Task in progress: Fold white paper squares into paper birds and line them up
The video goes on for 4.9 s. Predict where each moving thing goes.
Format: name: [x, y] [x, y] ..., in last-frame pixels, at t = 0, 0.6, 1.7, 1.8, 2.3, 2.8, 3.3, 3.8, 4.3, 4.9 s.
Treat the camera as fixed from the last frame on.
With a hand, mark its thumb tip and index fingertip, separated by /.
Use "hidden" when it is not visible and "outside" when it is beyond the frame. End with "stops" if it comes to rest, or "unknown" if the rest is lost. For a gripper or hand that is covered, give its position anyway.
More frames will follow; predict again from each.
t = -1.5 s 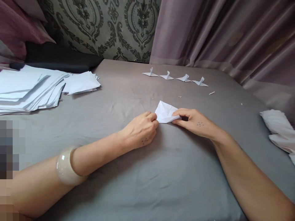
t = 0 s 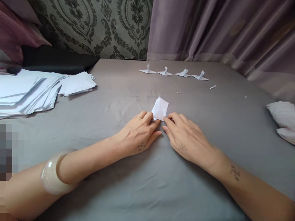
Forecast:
folded white paper: [160, 109] [160, 109] [159, 109] [159, 110] [159, 110] [157, 112] [153, 112] [151, 112] [151, 109] [152, 109]
left hand: [161, 132]/[158, 126] [149, 120]/[153, 122] [143, 123]/[147, 125] [143, 121]/[147, 124] [141, 118]/[151, 118] [144, 116]/[154, 109] [151, 122]/[152, 125] [152, 125]/[148, 127] [154, 118]/[151, 120] [155, 119]/[154, 115]
right hand: [165, 128]/[164, 124] [162, 129]/[160, 123] [166, 127]/[163, 128] [168, 125]/[165, 128] [162, 122]/[164, 118] [166, 114]/[163, 111] [172, 110]/[172, 104] [165, 128]/[162, 130] [165, 122]/[166, 126] [169, 123]/[160, 125]

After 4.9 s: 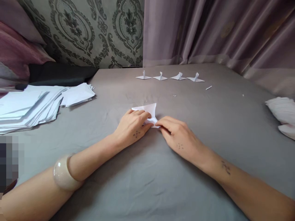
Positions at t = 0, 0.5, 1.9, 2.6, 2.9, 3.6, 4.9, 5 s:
left hand: [151, 123]/[150, 119] [140, 122]/[138, 125] [142, 116]/[144, 110] [135, 119]/[143, 117] [136, 116]/[142, 119] [143, 117]/[143, 117] [136, 114]/[144, 113] [137, 116]/[143, 117]
right hand: [164, 127]/[156, 129] [160, 133]/[155, 133] [157, 135]/[151, 128] [157, 135]/[155, 132] [157, 136]/[155, 132] [157, 135]/[150, 126] [154, 122]/[152, 123] [155, 122]/[153, 124]

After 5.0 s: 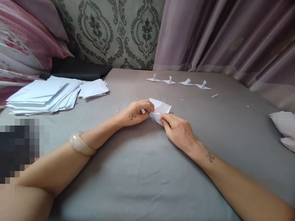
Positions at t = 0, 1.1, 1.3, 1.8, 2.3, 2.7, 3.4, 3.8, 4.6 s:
folded white paper: [159, 110] [162, 113] [162, 114] [163, 114] [163, 114] [161, 113] [158, 117] stops
left hand: [148, 113]/[153, 114] [158, 120]/[157, 119] [157, 123]/[160, 124] [159, 131]/[164, 126] [161, 135]/[169, 128] [160, 124]/[157, 121] [160, 128]/[156, 129] [159, 126]/[158, 129] [159, 121]/[154, 124]
right hand: [164, 121]/[161, 122] [163, 130]/[159, 129] [168, 134]/[164, 136] [181, 135]/[173, 137] [177, 127]/[175, 131] [165, 125]/[167, 126] [171, 127]/[169, 130] [169, 128]/[167, 129] [172, 124]/[172, 128]

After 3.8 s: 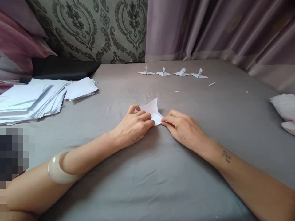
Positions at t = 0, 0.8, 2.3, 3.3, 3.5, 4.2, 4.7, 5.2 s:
left hand: [152, 123]/[153, 126] [153, 117]/[148, 120] [146, 114]/[151, 114] [154, 127]/[157, 123] [155, 128]/[160, 123] [155, 124]/[161, 116] [148, 118]/[154, 116] [148, 117]/[151, 119]
right hand: [164, 123]/[163, 124] [167, 119]/[168, 123] [167, 126]/[158, 125] [178, 130]/[169, 132] [182, 128]/[172, 132] [177, 119]/[171, 122] [163, 119]/[163, 117] [169, 115]/[163, 119]

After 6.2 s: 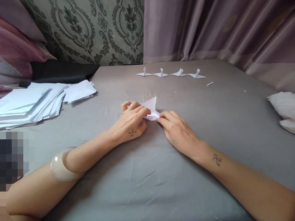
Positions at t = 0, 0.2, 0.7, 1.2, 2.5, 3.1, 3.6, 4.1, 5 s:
folded white paper: [150, 109] [151, 108] [152, 109] [153, 110] [152, 110] [153, 105] [152, 113] [156, 112] [153, 119]
left hand: [143, 119]/[151, 116] [143, 116]/[154, 113] [151, 120]/[148, 114] [153, 125]/[155, 121] [147, 114]/[147, 108] [144, 103]/[144, 107] [148, 107]/[145, 105] [153, 114]/[153, 110] [154, 114]/[149, 117]
right hand: [165, 123]/[156, 124] [165, 123]/[154, 121] [166, 125]/[154, 124] [169, 126]/[160, 128] [169, 119]/[164, 116] [171, 107]/[173, 99] [162, 113]/[160, 109] [161, 113]/[160, 108] [158, 117]/[158, 113]

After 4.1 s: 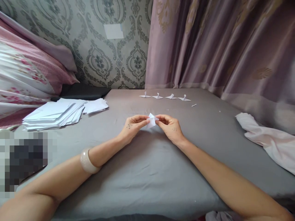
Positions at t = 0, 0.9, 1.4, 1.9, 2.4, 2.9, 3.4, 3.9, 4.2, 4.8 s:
folded white paper: [152, 120] [150, 124] [151, 124] [151, 128] [152, 131] [151, 118] [151, 124] [149, 130] [148, 132] [152, 126]
left hand: [150, 121]/[150, 119] [151, 121]/[147, 124] [151, 122]/[148, 121] [154, 126]/[152, 125] [153, 127]/[150, 129] [151, 123]/[146, 122] [151, 126]/[151, 122] [152, 126]/[150, 127] [150, 120]/[149, 128] [152, 126]/[150, 130]
right hand: [155, 121]/[155, 118] [153, 123]/[154, 121] [153, 121]/[156, 122] [153, 124]/[154, 121] [152, 126]/[152, 124] [151, 122]/[152, 121] [150, 125]/[149, 127] [149, 129]/[149, 133] [149, 129]/[151, 136] [152, 127]/[152, 129]

